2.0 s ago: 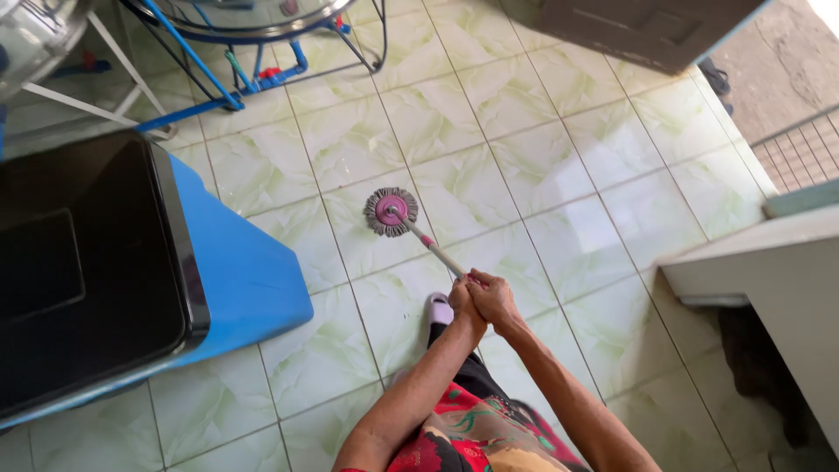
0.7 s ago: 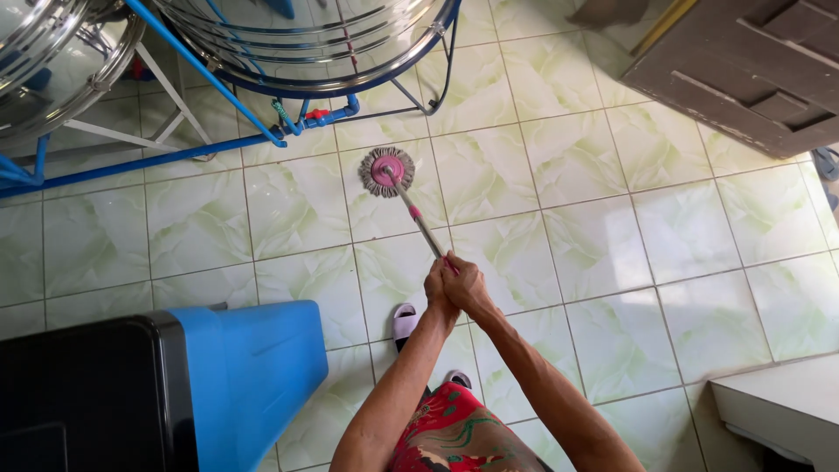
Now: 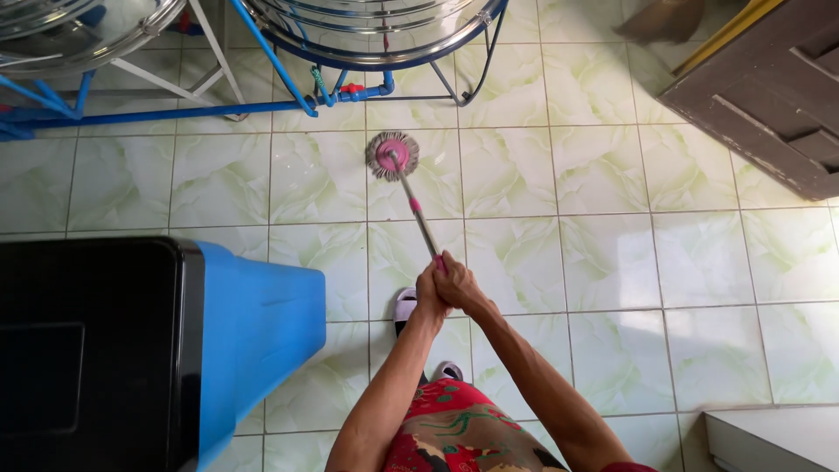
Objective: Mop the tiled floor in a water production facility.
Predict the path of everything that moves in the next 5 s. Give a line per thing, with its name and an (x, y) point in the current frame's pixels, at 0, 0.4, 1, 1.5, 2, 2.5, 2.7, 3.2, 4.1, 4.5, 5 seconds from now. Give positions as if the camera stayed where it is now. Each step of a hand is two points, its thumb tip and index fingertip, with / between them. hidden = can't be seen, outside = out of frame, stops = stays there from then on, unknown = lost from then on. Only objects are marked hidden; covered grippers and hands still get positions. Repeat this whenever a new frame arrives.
pink spin mop: (414, 205) (401, 285) (378, 215) (359, 176) (367, 275) (322, 243) (289, 217) (316, 242) (315, 260) (352, 289) (400, 322)
left hand: (433, 260)/(448, 260) (434, 328)/(453, 334) (415, 255)/(419, 268) (395, 219)/(405, 224) (430, 306)/(450, 306) (382, 272)/(394, 273) (343, 243)/(353, 255) (380, 274)/(395, 274) (373, 282)/(386, 279) (422, 315)/(428, 312) (466, 351)/(474, 346)
right hand: (437, 263)/(442, 252) (441, 356)/(438, 333) (419, 267)/(421, 253) (396, 221)/(398, 211) (436, 318)/(431, 300) (383, 283)/(376, 269) (339, 250)/(336, 240) (378, 281)/(371, 269) (381, 293)/(372, 280) (427, 331)/(416, 318) (476, 378)/(464, 358)

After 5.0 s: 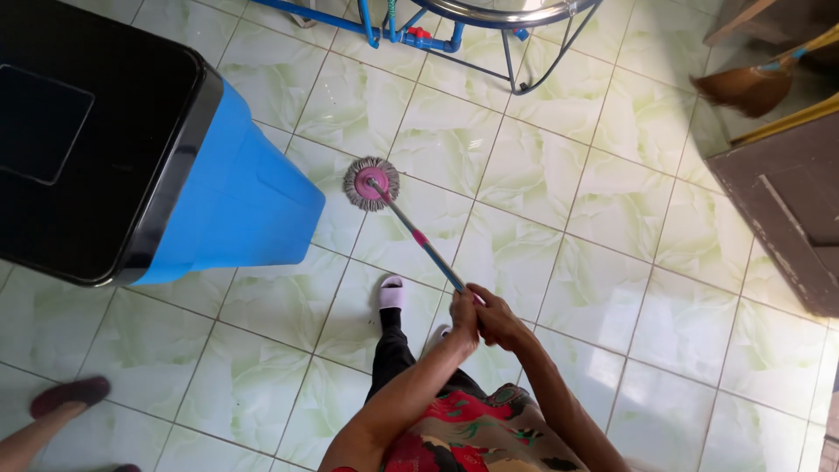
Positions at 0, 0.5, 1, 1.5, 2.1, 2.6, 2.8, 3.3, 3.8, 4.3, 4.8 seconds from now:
pink spin mop: (419, 237) (428, 232) (427, 199) (486, 232) (549, 317) (587, 282) (606, 260) (640, 210) (682, 173) (698, 134) (712, 93)
left hand: (465, 289)/(473, 290) (467, 289)/(474, 292) (459, 255)/(463, 258) (499, 301)/(499, 306) (532, 378)/(536, 387) (569, 333)/(569, 347) (582, 310)/(583, 325) (618, 260)/(619, 275) (659, 222)/(663, 237) (681, 186)/(687, 201) (699, 152)/(701, 166)
right hand: (472, 305)/(466, 288) (474, 306)/(471, 289) (465, 268)/(465, 257) (505, 319)/(508, 305) (536, 410)/(543, 391) (575, 357)/(585, 342) (598, 326)/(603, 311) (636, 277)/(639, 263) (685, 234)/(684, 221) (706, 195)/(706, 184) (728, 154)/(723, 146)

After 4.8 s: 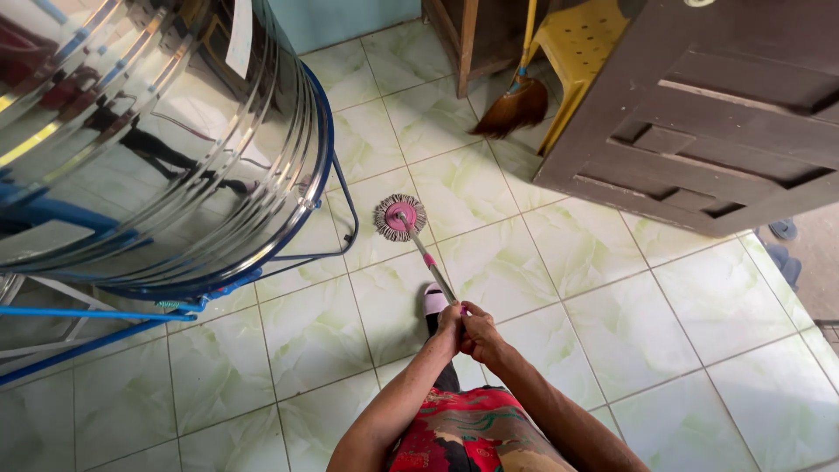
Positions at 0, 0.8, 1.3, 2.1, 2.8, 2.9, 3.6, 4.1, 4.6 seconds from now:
pink spin mop: (427, 260) (394, 133) (399, 205) (326, 163) (344, 164) (340, 149) (420, 183) (461, 217) (458, 170)
left hand: (457, 300)/(467, 308) (421, 170)/(433, 179) (440, 256)/(453, 261) (366, 200)/(377, 205) (381, 217)/(391, 220) (376, 196)/(386, 201) (450, 240)/(458, 247) (489, 273)/(499, 278) (478, 219)/(485, 230)
right hand: (459, 315)/(460, 300) (425, 168)/(422, 160) (443, 254)/(438, 244) (369, 203)/(366, 191) (383, 213)/(379, 202) (376, 194)/(374, 184) (455, 253)/(452, 235) (501, 284)/(495, 269) (485, 225)/(481, 212)

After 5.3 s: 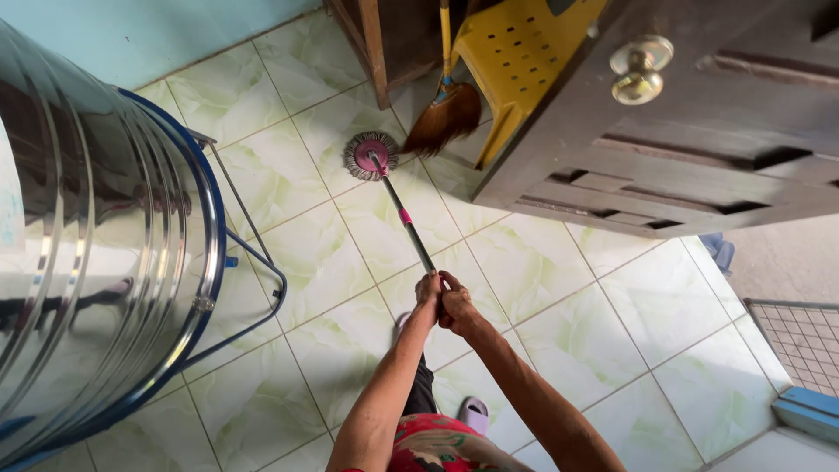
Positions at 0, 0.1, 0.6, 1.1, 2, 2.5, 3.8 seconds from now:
pink spin mop: (404, 216) (418, 227) (491, 328) (489, 288) (510, 286) (507, 369) (557, 322)
left hand: (432, 263)/(443, 273) (446, 277)/(457, 285) (523, 387)/(524, 391) (504, 332)/(506, 337) (513, 343)/(511, 341) (500, 422)/(495, 409) (537, 366)/(529, 365)
right hand: (445, 292)/(438, 270) (459, 305)/(453, 283) (544, 422)/(538, 400) (524, 370)/(515, 343) (521, 377)/(522, 349) (498, 462)/(506, 440) (540, 389)/(539, 387)

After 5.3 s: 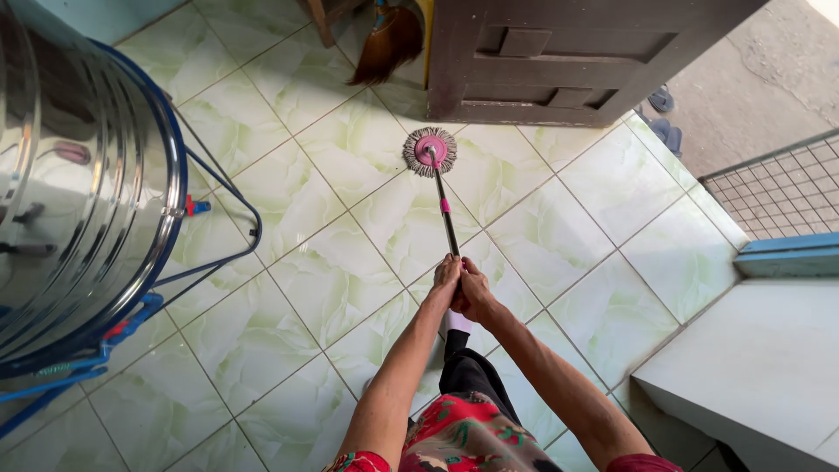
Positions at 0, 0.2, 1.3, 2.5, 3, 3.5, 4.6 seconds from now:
pink spin mop: (444, 206) (439, 226) (328, 264) (271, 464) outside outside outside
left hand: (457, 257)/(460, 260) (451, 275)/(454, 275) (375, 299)/(388, 300) (340, 433)/(354, 422) (277, 460)/(291, 443) outside outside
right hand: (460, 266)/(455, 255) (454, 286)/(450, 275) (370, 314)/(366, 304) (336, 460)/(329, 447) outside outside outside

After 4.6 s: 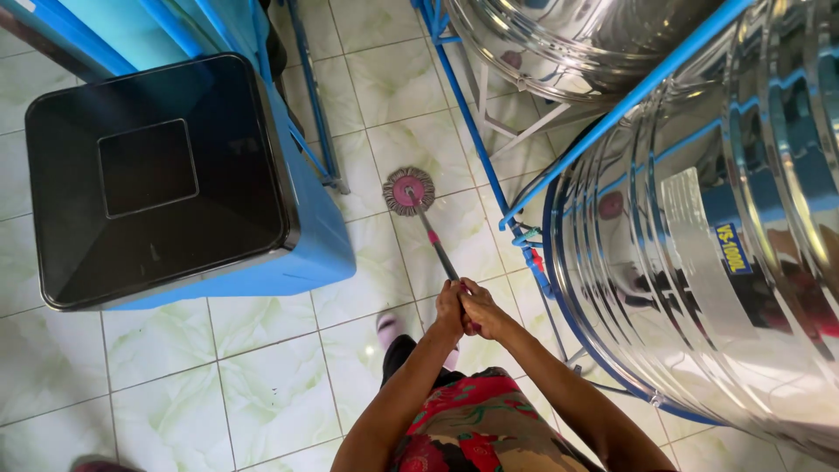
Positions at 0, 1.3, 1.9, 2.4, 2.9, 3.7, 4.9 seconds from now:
pink spin mop: (433, 237) (421, 167) (461, 212) (440, 166) (437, 152) (413, 174) (390, 172)
left hand: (453, 283)/(450, 280) (444, 219)/(448, 223) (495, 261)/(496, 267) (462, 209)/(464, 218) (459, 201)/(459, 201) (445, 224)/(446, 226) (434, 218)/(440, 218)
right hand: (459, 288)/(457, 280) (449, 218)/(447, 216) (504, 271)/(501, 264) (468, 215)/(467, 208) (465, 201)/(463, 195) (453, 223)/(450, 214) (447, 215)/(438, 207)

